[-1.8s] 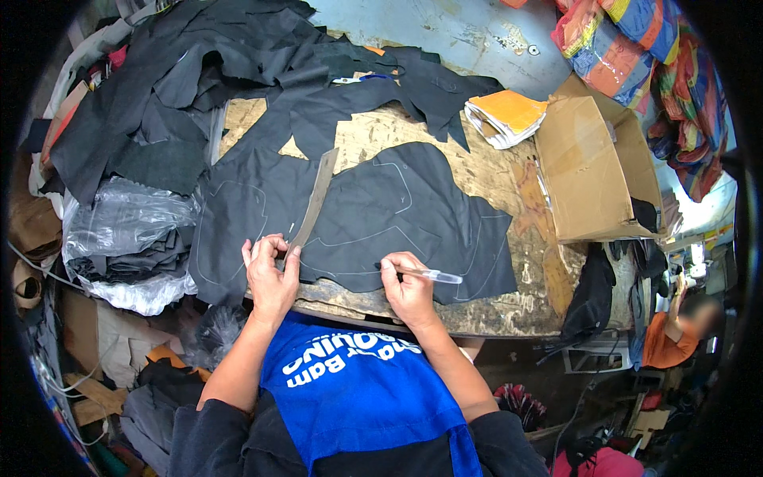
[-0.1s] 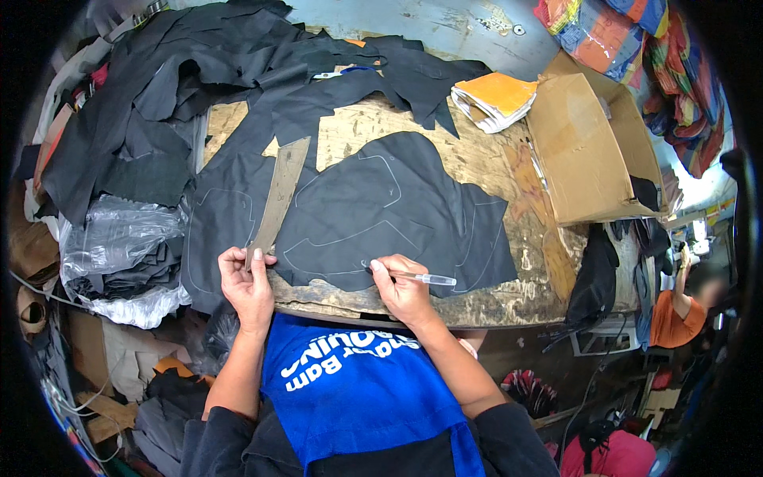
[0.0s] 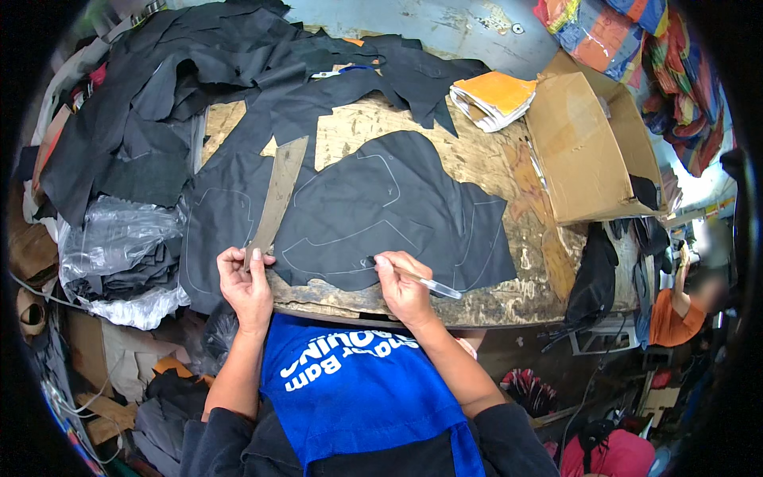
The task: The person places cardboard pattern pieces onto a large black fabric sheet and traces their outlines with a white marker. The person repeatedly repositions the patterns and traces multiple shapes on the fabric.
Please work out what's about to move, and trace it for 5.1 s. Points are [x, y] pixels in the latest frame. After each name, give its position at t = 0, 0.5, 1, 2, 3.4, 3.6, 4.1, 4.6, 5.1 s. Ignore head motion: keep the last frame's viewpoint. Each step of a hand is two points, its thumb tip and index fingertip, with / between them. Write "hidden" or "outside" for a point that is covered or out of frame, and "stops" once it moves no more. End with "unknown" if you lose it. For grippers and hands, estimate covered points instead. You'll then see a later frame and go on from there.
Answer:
curved cardboard pattern: [278, 200] [281, 197] [317, 202] [312, 208] [316, 209] [299, 202] [291, 197] [329, 210] [417, 246]
white marker pen: [420, 279] [503, 268] [469, 257] [419, 273] [404, 254] [411, 252] [498, 248] [468, 284] [444, 300]
small traced black fabric piece: [345, 248] [345, 248] [345, 248] [345, 248] [345, 248] [345, 248] [445, 256] [483, 237] [483, 237]
left hand: [257, 251]/[246, 253] [256, 251]/[245, 252] [319, 281]/[302, 259] [362, 315]/[362, 312] [301, 249]/[282, 217] [285, 243]/[264, 217] [276, 241]/[253, 218] [309, 257]/[287, 230] [384, 316]/[396, 301]
right hand: [379, 258]/[379, 259] [476, 228]/[472, 219] [437, 248]/[417, 249] [369, 311]/[368, 287] [392, 246]/[409, 220] [406, 241]/[416, 221] [500, 235]/[493, 219] [437, 239]/[446, 234] [407, 265]/[419, 246]

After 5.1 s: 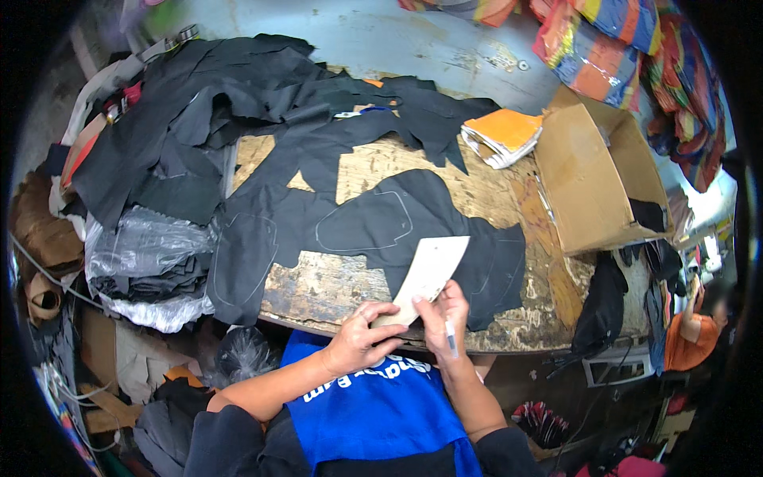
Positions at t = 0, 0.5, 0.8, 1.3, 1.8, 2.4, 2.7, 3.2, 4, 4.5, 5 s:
curved cardboard pattern: [424, 278] [530, 276] [546, 294] [528, 293] [540, 303] [520, 262] [453, 251] [448, 202] [474, 203] [480, 199] [426, 203]
white marker pen: [449, 329] [542, 313] [552, 327] [528, 326] [544, 334] [515, 309] [459, 297] [443, 227] [485, 239] [482, 234] [425, 245]
small traced black fabric piece: [483, 272] [483, 272] [483, 272] [425, 223] [535, 236] [508, 248] stops
large traced black fabric sheet: [387, 223] [387, 223] [387, 223] [387, 223] [387, 223] [387, 223] [387, 223] [387, 223] [434, 212] [419, 219] [396, 249]
left hand: [393, 342]/[404, 328] [410, 325]/[408, 287] [460, 287]/[447, 240] [392, 230]/[381, 189] [509, 238]/[500, 200] [409, 328]/[417, 310] [412, 336]/[413, 321] [405, 215]/[386, 197] [386, 187]/[378, 184] [383, 184]/[377, 180] [405, 207]/[398, 184]
right hand: [416, 296]/[428, 279] [526, 281]/[539, 275] [541, 298]/[552, 293] [526, 299]/[535, 289] [539, 307]/[550, 297] [511, 273]/[523, 265] [441, 274]/[467, 259] [429, 220]/[460, 204] [459, 217]/[480, 208] [463, 216]/[486, 207] [419, 223]/[434, 208]

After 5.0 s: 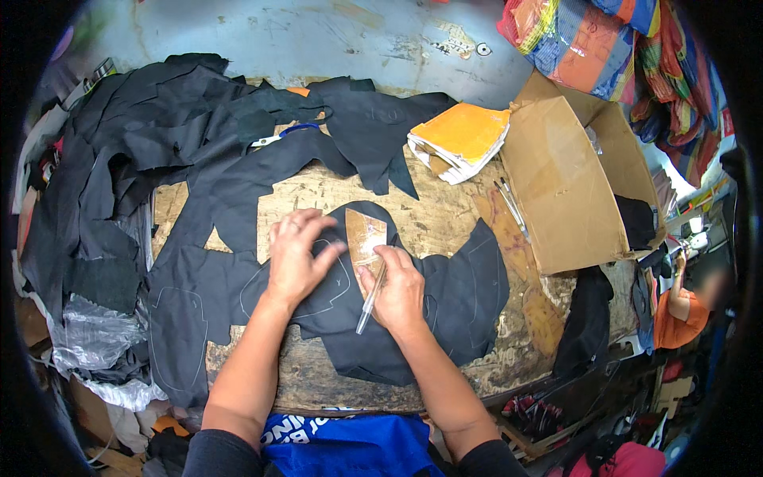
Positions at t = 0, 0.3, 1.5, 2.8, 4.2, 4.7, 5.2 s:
curved cardboard pattern: [366, 248] [370, 263] hidden [371, 266] [373, 265] [349, 272] [324, 271]
white marker pen: [372, 296] [396, 285] [451, 294] [401, 175] [453, 306] [472, 288] [428, 264]
left hand: [342, 252]/[331, 225] [362, 282]/[346, 234] unknown
right hand: [362, 270]/[378, 249] [389, 254]/[393, 238] [405, 306]/[408, 305] [366, 186]/[371, 189] [410, 309]/[415, 315] [432, 272]/[428, 271] [386, 259]/[387, 262]

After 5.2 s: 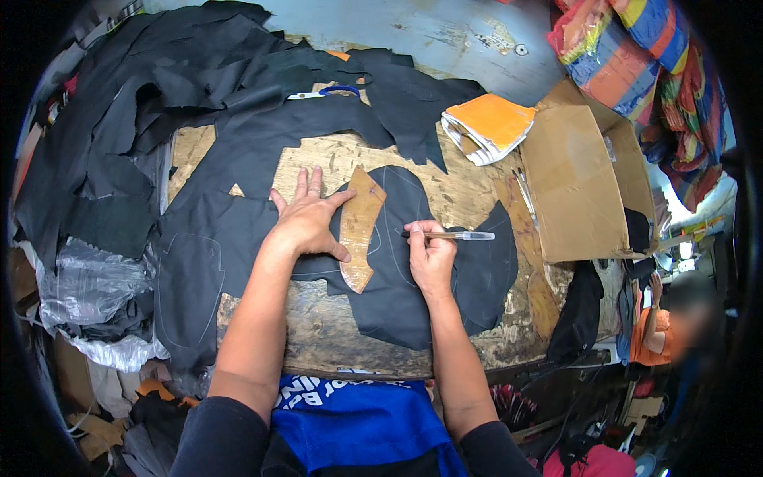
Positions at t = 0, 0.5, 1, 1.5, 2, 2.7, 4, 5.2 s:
curved cardboard pattern: [358, 228] [376, 236] [388, 227] [393, 218] stops
white marker pen: [451, 235] [399, 257] [405, 252] [357, 270] [465, 337] [491, 312] [483, 321] [492, 320]
long unmarked black fabric piece: [280, 128] [280, 128] [315, 82] [248, 221] [346, 272] [348, 265] [363, 277] [345, 266]
left hand: [341, 266]/[348, 191] [314, 177]/[271, 138] [277, 100]/[279, 78] [189, 248]/[190, 152] [232, 298]/[231, 277] [217, 276]/[221, 261] [238, 284]/[238, 267] [247, 287]/[248, 272]
right hand: [412, 225]/[411, 229] [374, 247]/[402, 214] [377, 241]/[407, 208] [334, 215]/[337, 201] [437, 320]/[466, 301] [462, 277]/[482, 277] [462, 288]/[479, 289] [473, 288]/[487, 292]

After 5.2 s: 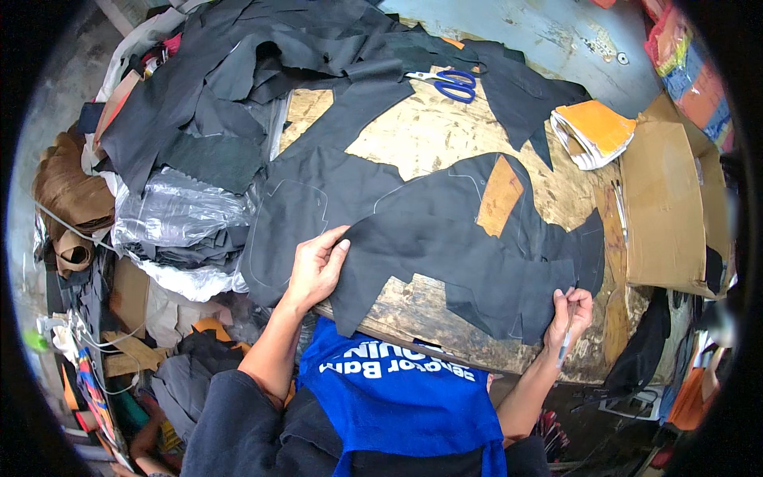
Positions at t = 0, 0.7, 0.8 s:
white marker pen: [568, 328] [581, 337] [581, 338]
long unmarked black fabric piece: [444, 242] [419, 245] [420, 246]
left hand: [344, 243]/[348, 229] [247, 231]/[247, 209] [246, 232]/[246, 210]

